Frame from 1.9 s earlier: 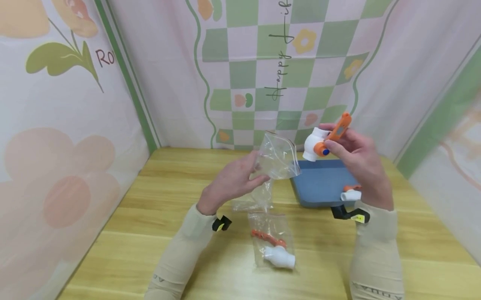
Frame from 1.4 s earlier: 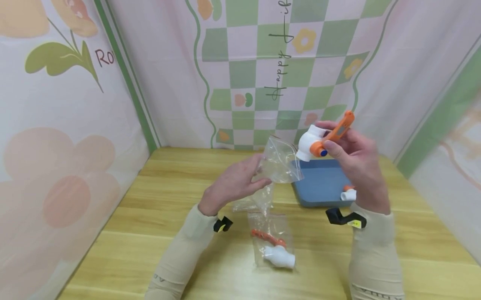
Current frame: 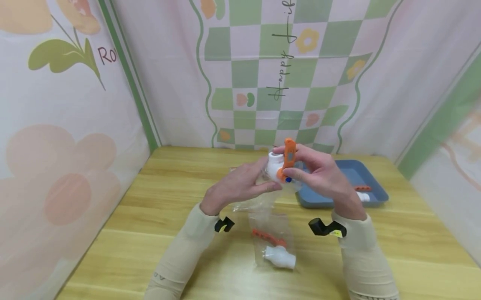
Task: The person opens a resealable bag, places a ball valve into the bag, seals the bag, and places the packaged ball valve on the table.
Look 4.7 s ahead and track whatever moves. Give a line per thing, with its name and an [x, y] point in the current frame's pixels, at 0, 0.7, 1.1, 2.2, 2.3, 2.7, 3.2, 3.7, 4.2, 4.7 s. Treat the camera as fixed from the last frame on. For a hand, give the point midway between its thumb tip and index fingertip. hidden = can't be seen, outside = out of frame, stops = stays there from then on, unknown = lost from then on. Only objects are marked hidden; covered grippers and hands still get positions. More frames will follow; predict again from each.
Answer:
white ball valve with orange handle: [281, 165] [276, 166] [266, 154] [267, 199] [270, 198] [284, 202] [272, 192] [271, 204] [267, 202] [264, 198]
clear resealable bag: [277, 174] [272, 175] [267, 165] [272, 180] [275, 180] [284, 183] [283, 181] [281, 191] [273, 187] [269, 184]
left hand: [291, 177] [287, 174] [278, 163] [282, 165] [281, 168] [274, 169] [270, 163] [271, 173] [270, 165] [271, 157]
right hand: [292, 172] [290, 174] [293, 167] [298, 163] [301, 161] [314, 156] [321, 163] [321, 169] [315, 173] [312, 173]

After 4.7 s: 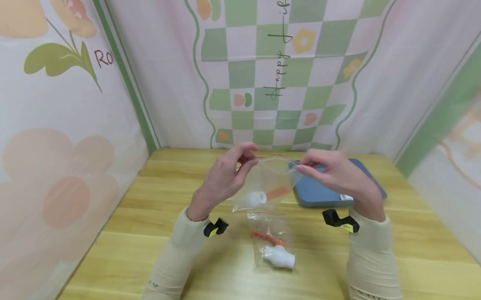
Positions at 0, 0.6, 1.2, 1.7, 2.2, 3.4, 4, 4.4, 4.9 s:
white ball valve with orange handle: [262, 197] [264, 210] [269, 215] [264, 210] [265, 214] stops
clear resealable bag: [267, 183] [265, 195] [269, 199] [266, 197] [266, 199] stops
left hand: [268, 156] [276, 167] [276, 175] [276, 175] [277, 178] stops
right hand: [309, 171] [279, 179] stops

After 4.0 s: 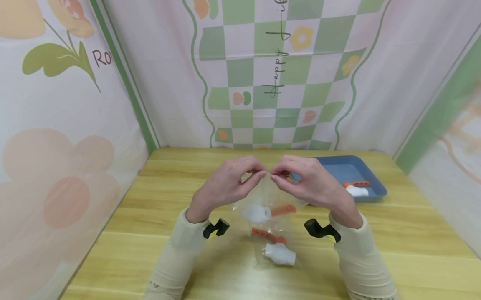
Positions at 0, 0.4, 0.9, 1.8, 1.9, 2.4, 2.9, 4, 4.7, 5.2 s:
white ball valve with orange handle: [265, 213] [266, 213] [266, 214] [263, 210] [263, 210] [260, 208] [257, 208] [253, 206] stops
clear resealable bag: [266, 198] [267, 199] [266, 200] [264, 196] [264, 196] [262, 193] [260, 192] [256, 189] stops
left hand: [275, 175] [277, 176] [277, 176] [273, 172] [273, 172] [269, 170] [267, 169] [261, 165] [256, 161] [253, 160]

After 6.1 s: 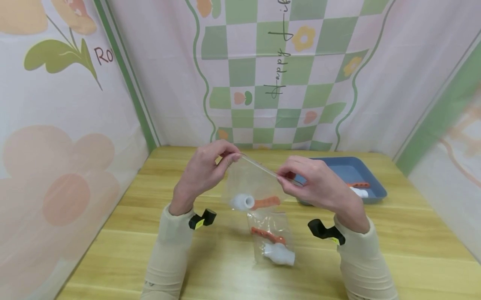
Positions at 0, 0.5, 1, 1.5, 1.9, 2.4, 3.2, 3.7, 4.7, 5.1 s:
white ball valve with orange handle: [249, 202] [247, 201] [245, 200] [244, 199] [242, 198] [242, 197] [242, 197] [249, 198] [239, 218] [235, 234]
clear resealable bag: [253, 184] [252, 184] [251, 182] [249, 182] [247, 181] [247, 180] [247, 179] [252, 180] [236, 204] [227, 225]
left hand: [249, 157] [246, 156] [244, 154] [241, 152] [238, 151] [236, 150] [235, 150] [236, 152] [217, 187] [206, 206]
right hand: [289, 182] [290, 182] [292, 181] [293, 182] [293, 182] [295, 181] [296, 179] [297, 173] [274, 190] [266, 208]

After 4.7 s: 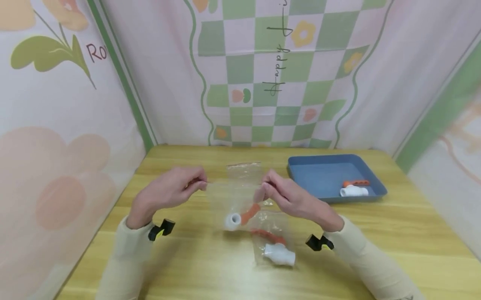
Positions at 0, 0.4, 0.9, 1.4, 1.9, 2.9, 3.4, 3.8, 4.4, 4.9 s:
white ball valve with orange handle: [238, 219] [231, 235] [225, 251] [225, 237] stops
clear resealable bag: [235, 205] [224, 226] [222, 232] [226, 224] stops
clear resealable bag: [247, 179] [247, 179] [247, 179] [247, 179] [247, 179] [246, 183] [246, 184] [244, 182] [239, 166] [236, 142]
left hand: [216, 188] [204, 208] [206, 199] [214, 192] [216, 191] [238, 167] [239, 168] [242, 167] [255, 144] [258, 140]
right hand: [274, 190] [265, 210] [261, 203] [258, 192] [258, 189] [268, 163] [268, 167] [268, 164] [266, 143] [267, 148]

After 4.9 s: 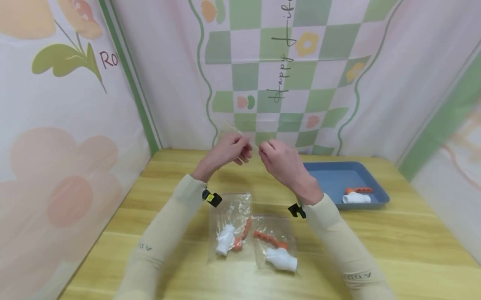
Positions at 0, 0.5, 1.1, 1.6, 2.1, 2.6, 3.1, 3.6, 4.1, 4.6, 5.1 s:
clear resealable bag: [240, 147] [236, 147] [237, 147] [240, 151] [254, 154] [267, 160] [270, 163] [271, 165] [273, 167] [269, 159] [268, 157]
left hand: [261, 145] [263, 154] [270, 169] [274, 177] [275, 179] [278, 179] [283, 181] [283, 179] [283, 181] [271, 176] [263, 172]
right hand: [270, 152] [276, 162] [268, 173] [273, 176] [279, 177] [281, 177] [283, 178] [285, 179] [287, 179] [287, 173] [291, 168]

